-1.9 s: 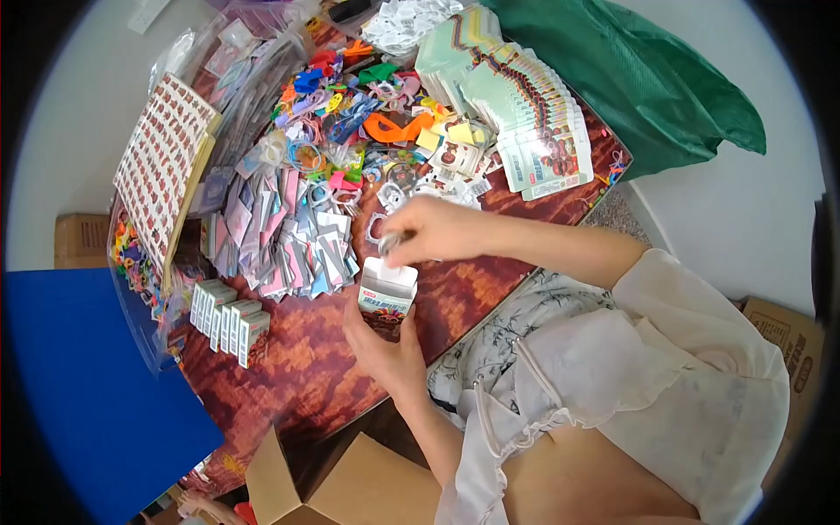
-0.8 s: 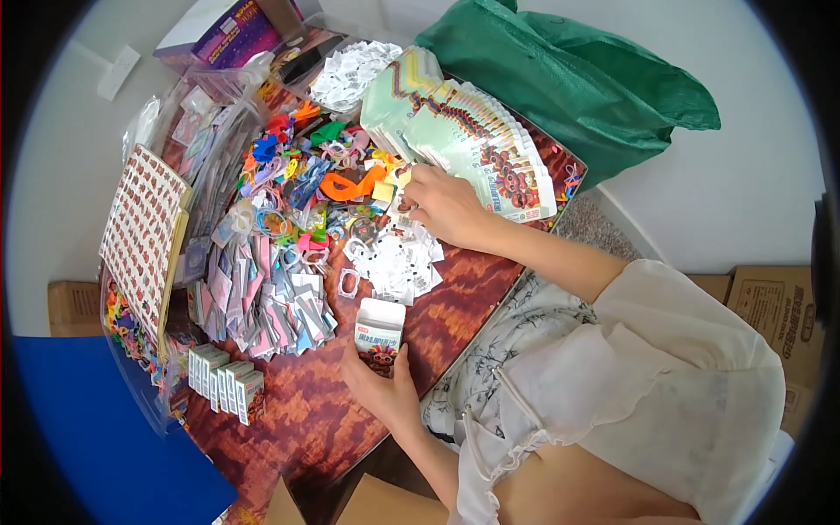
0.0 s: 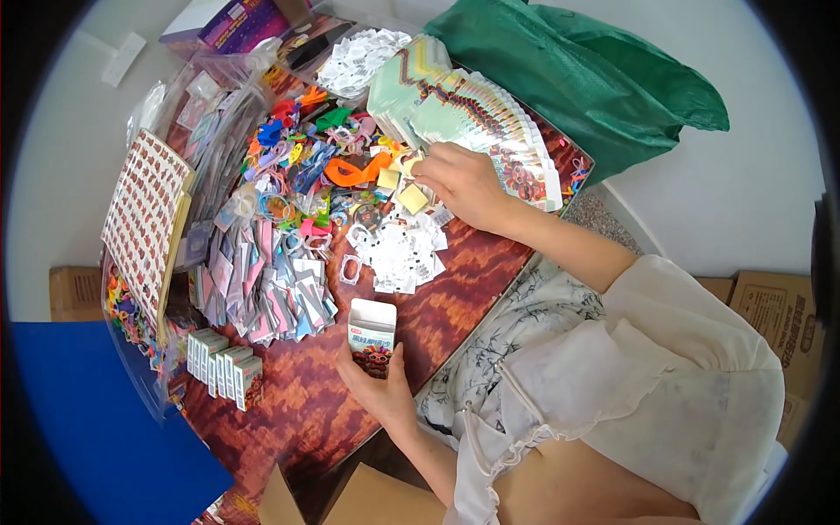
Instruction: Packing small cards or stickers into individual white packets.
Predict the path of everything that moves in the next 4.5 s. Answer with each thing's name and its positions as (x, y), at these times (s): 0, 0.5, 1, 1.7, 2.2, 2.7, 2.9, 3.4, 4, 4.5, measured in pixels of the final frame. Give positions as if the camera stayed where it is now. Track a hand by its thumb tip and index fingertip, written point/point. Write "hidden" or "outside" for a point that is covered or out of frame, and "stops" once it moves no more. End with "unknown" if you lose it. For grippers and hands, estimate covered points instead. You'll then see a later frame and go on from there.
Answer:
small printed carton: (371, 339) (370, 340) (371, 337) (458, 315) (499, 291) (391, 322) (387, 335) (363, 368) (347, 350) (363, 354)
yellow-backed sticker: (423, 181) (426, 202) (428, 222) (426, 210) (424, 202) (423, 235) (415, 297) hidden hidden hidden
white barcode label: hidden hidden (449, 304) (449, 304) (449, 304) (449, 304) (449, 304) (449, 304) (449, 304) (414, 281)
small white label: hidden hidden hidden (500, 290) (500, 290) (500, 290) (500, 290) (490, 291) (479, 293) hidden
white barcode label: hidden hidden (407, 236) (406, 229) (398, 197) (402, 237) (387, 296) hidden hidden hidden
left hand: (396, 348)/(349, 339) (397, 350)/(349, 340) (400, 348)/(350, 336) (472, 346)/(427, 309) (512, 323)/(486, 285) (421, 336)/(366, 321) (414, 341)/(362, 331) (397, 353)/(345, 352) (384, 345)/(338, 349) (406, 342)/(343, 348)
right hand: (427, 181)/(421, 172) (415, 264)/(415, 253) (407, 237)/(410, 232) (413, 227)/(415, 227) (405, 192)/(409, 199) (399, 223)/(404, 234) (390, 295)/(398, 298) (380, 345)/(363, 337) (478, 278)/(480, 266) (427, 297)/(421, 283)

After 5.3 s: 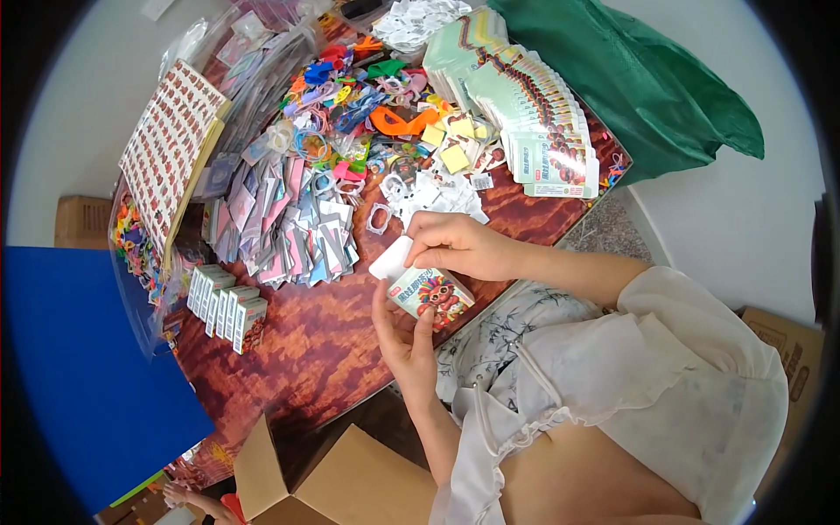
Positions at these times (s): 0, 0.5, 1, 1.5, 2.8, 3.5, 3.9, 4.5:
small printed carton: (428, 294) (431, 297) (427, 310) (320, 324) (260, 326) stops
small printed carton: (549, 161) (549, 161) (549, 161) (549, 161) (408, 304) (439, 302) (442, 304) (449, 317)
left hand: (428, 310)/(383, 282) (421, 314)/(387, 295) (416, 321)/(379, 296) (323, 339)/(298, 321) (449, 323)/(427, 294) (427, 314)/(386, 294) (432, 318)/(395, 297) (437, 323)/(394, 295)
right hand: (420, 265)/(407, 264) (425, 284)/(423, 279) (433, 292)/(421, 289) (441, 258)/(422, 251) (428, 318)/(425, 297) (432, 278)/(434, 271) (435, 276)/(430, 271) (443, 292)/(433, 286)

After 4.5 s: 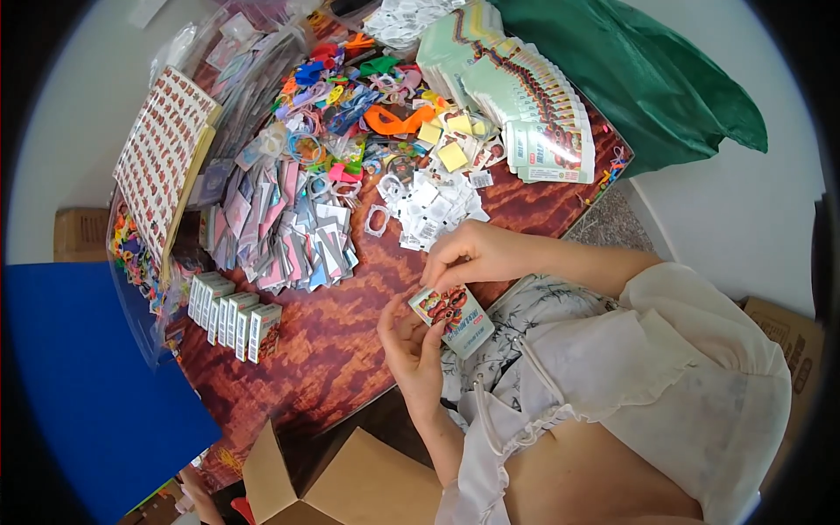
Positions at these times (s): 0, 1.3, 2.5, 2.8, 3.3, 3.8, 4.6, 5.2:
small printed carton: (451, 316) (331, 340) (353, 334) (348, 368) (390, 318) (405, 313) (382, 315) (383, 295)
green picture card: hidden hidden (324, 251) (369, 272) (401, 282) (406, 287) hidden hidden
left hand: (440, 324)/(396, 297) (373, 329)/(317, 335) (387, 332)/(334, 325) (373, 378)/(338, 336) (419, 342)/(377, 302) (410, 330)/(367, 307) (410, 326)/(355, 306) (405, 305)/(357, 284)
right hand: (446, 293)/(435, 286) (229, 254)/(223, 250) (342, 267)/(333, 263) (400, 277)/(383, 284) (409, 278)/(402, 272) (415, 288)/(415, 271) (395, 228)/(386, 224) (391, 273)/(387, 267)

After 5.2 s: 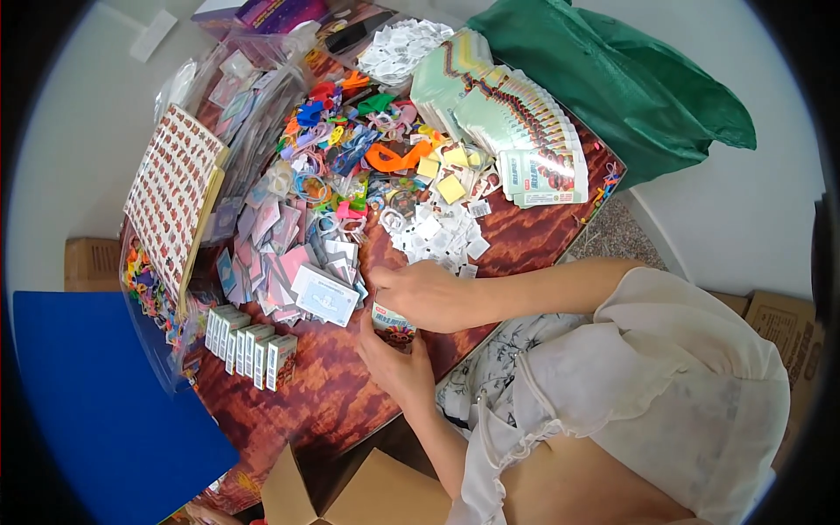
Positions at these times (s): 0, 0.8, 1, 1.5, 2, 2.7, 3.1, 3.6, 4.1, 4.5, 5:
small printed carton: (392, 324) (394, 310) (393, 320) (419, 311) (419, 314) (416, 318) (419, 320) (421, 321) (407, 331) (405, 333) (414, 315)
small picture sticker: hidden hidden hidden hidden (482, 209) (485, 225) (484, 253) (474, 263) hidden hidden hidden
left hand: (414, 332)/(367, 314) (415, 326)/(365, 306) (415, 327)/(365, 311) (425, 336)/(388, 308) (425, 339)/(389, 310) (425, 339)/(387, 313) (429, 341)/(389, 317) (434, 342)/(391, 317) (431, 331)/(382, 324) (431, 323)/(377, 323) (431, 326)/(374, 318)
right hand: (399, 303)/(395, 298) (400, 288)/(396, 275) (397, 311)/(397, 304) (452, 198)/(446, 189) (482, 206)/(482, 200) (490, 216)/(487, 211) (487, 250)/(473, 243) (467, 259)/(464, 256) (415, 309)/(401, 300) (411, 313)/(405, 309) (412, 309)/(403, 290)

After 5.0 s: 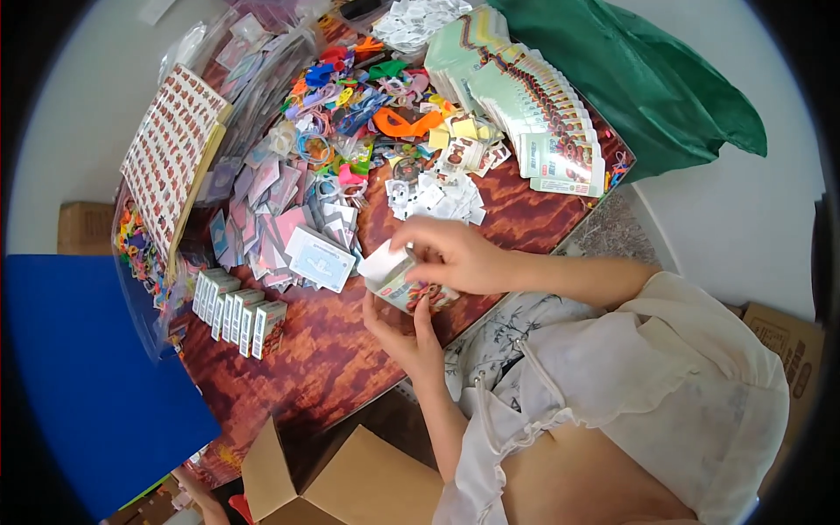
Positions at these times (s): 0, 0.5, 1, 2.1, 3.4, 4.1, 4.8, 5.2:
small printed carton: (412, 283) (433, 301) (435, 308) (275, 334) (277, 341) stops
small printed carton: (556, 157) (556, 157) (556, 157) (550, 161) (449, 288) (454, 301) (460, 309) (371, 326)
left hand: (427, 299)/(369, 288) (421, 319)/(395, 294) (420, 323)/(383, 298) (278, 344)/(252, 336) (427, 315)/(401, 290) (432, 320)/(399, 294) (434, 322)/(403, 290) (410, 330)/(332, 318)
right hand: (409, 278)/(402, 257) (420, 282)/(408, 273) (419, 290)/(417, 283) (561, 172)/(562, 141) (439, 263)/(430, 254) (445, 288)/(441, 280) (455, 287)/(450, 285) (400, 301)/(401, 303)

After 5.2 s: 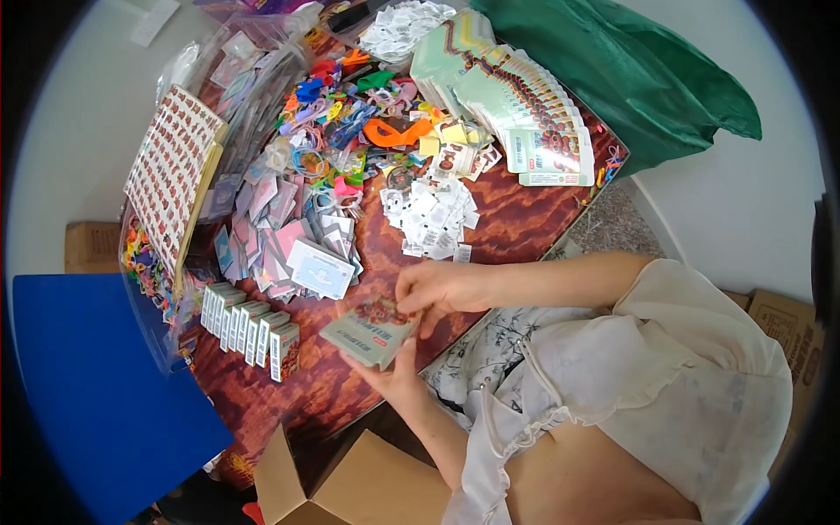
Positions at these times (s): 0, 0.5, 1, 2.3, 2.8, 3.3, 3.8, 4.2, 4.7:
small printed carton: (371, 331) (360, 342) (366, 328) (367, 324) (378, 315) (372, 316) (372, 309) (372, 311) (378, 306)
pale blue card: (322, 270) (303, 265) (377, 293) (364, 325) (378, 316) (369, 317) (370, 311) (369, 312) (375, 306)
white plastic ring: hidden hidden hidden (349, 203) (349, 203) (347, 206) (360, 186) (363, 211) (370, 250)
round yellow token: hidden hidden hidden (313, 160) (313, 160) (313, 160) (313, 160) (315, 159) (363, 268)
left hand: (410, 334)/(335, 325) (393, 348)/(339, 342) (393, 335)/(341, 331) (395, 340)/(345, 324) (406, 327)/(355, 311) (403, 328)/(350, 315) (401, 324)/(349, 311) (401, 325)/(347, 312) (406, 320)/(352, 311)
right hand: (399, 306)/(401, 308) (343, 274)/(303, 265) (380, 283)/(378, 276) (438, 211)/(441, 207) (395, 207)/(400, 206) (354, 209)/(351, 202) (358, 184)/(368, 182) (347, 179)/(332, 175) (367, 258)/(364, 255)

